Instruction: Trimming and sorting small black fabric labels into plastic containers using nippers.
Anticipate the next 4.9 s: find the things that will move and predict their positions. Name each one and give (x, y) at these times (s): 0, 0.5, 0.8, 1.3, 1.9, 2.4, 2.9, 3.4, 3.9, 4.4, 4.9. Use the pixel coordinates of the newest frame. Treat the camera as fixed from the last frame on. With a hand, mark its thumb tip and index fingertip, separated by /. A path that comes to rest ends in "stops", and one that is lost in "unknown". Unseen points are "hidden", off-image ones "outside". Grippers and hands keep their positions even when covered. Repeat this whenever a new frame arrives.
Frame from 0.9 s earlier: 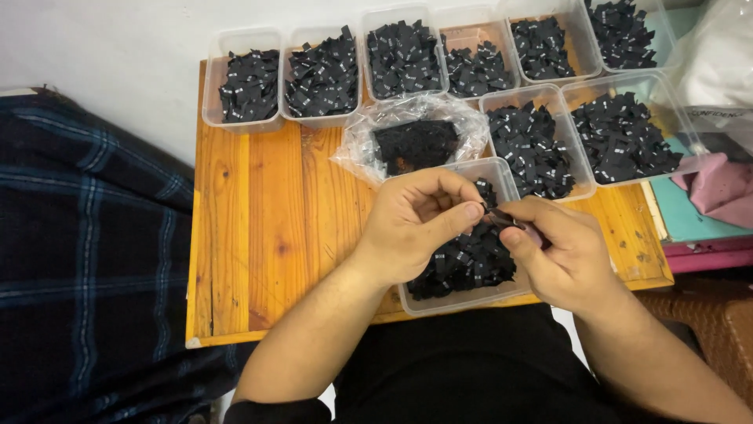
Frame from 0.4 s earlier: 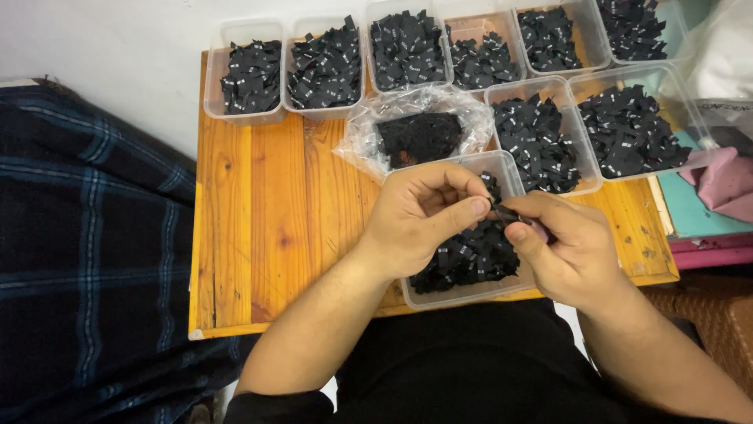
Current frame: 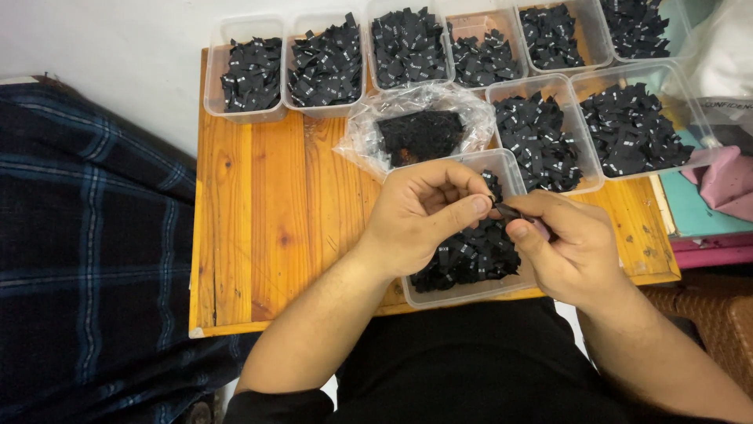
small dark thread nippers: (522, 218) (526, 214) (524, 213) (524, 212) (524, 213) (525, 212) (525, 216) (525, 216) (558, 195) (557, 182) (553, 181)
small black fabric label: (493, 203) (494, 196) (494, 195) (499, 200) (497, 199) (497, 199) (499, 202) (499, 203) (541, 177) hidden hidden
left hand: (488, 200)/(490, 194) (489, 194)/(489, 189) (492, 197)/(492, 191) (496, 200)/(493, 191) (492, 200)/(491, 192) (493, 198)/(492, 189) (497, 204)/(497, 198) (498, 206)/(496, 202) (534, 174)/(536, 173) (546, 153)/(547, 155) (540, 150)/(542, 152)
right hand: (509, 214)/(499, 214) (514, 208)/(500, 210) (515, 209)/(501, 209) (517, 208)/(502, 210) (516, 208)/(502, 207) (516, 207)/(501, 208) (517, 212)/(503, 210) (516, 215)/(505, 211) (550, 186)/(533, 192) (563, 165)/(546, 180) (554, 166)/(541, 181)

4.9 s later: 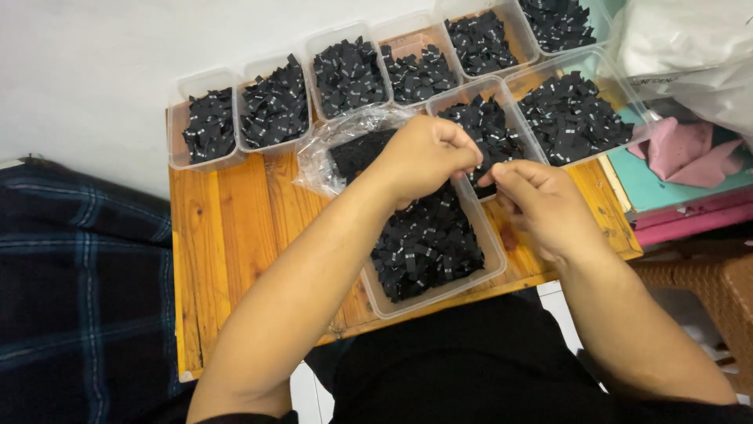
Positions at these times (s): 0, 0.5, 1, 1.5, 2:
left hand: (470, 158)/(475, 158) (384, 151)/(389, 146) (374, 146)/(382, 144) (371, 151)/(379, 147) (372, 154)/(377, 138)
right hand: (494, 168)/(485, 184) (412, 145)/(410, 166) (396, 142)/(396, 163) (387, 145)/(388, 167) (399, 140)/(403, 153)

